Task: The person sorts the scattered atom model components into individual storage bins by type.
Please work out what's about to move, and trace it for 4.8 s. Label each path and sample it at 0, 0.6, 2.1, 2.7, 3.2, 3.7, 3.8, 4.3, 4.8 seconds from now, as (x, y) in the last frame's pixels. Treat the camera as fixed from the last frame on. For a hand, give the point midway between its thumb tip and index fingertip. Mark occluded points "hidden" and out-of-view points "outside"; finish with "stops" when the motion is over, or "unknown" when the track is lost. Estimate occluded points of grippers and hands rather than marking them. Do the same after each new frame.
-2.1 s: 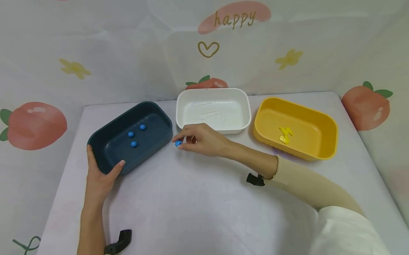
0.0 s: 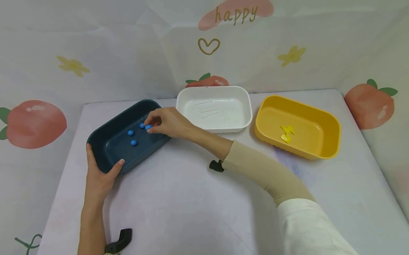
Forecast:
blue atom model ball: (148, 127) (140, 128) (138, 137) (138, 137) (139, 137) stops
right hand: (143, 130) (135, 130) (133, 136) (134, 137) (135, 137) (132, 134) (131, 134) (130, 131) (151, 126)

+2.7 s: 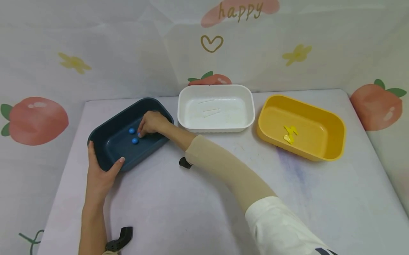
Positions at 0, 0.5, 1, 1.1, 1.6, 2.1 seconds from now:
right hand: (135, 135) (136, 135) (133, 133) (133, 132) (131, 130) (152, 125)

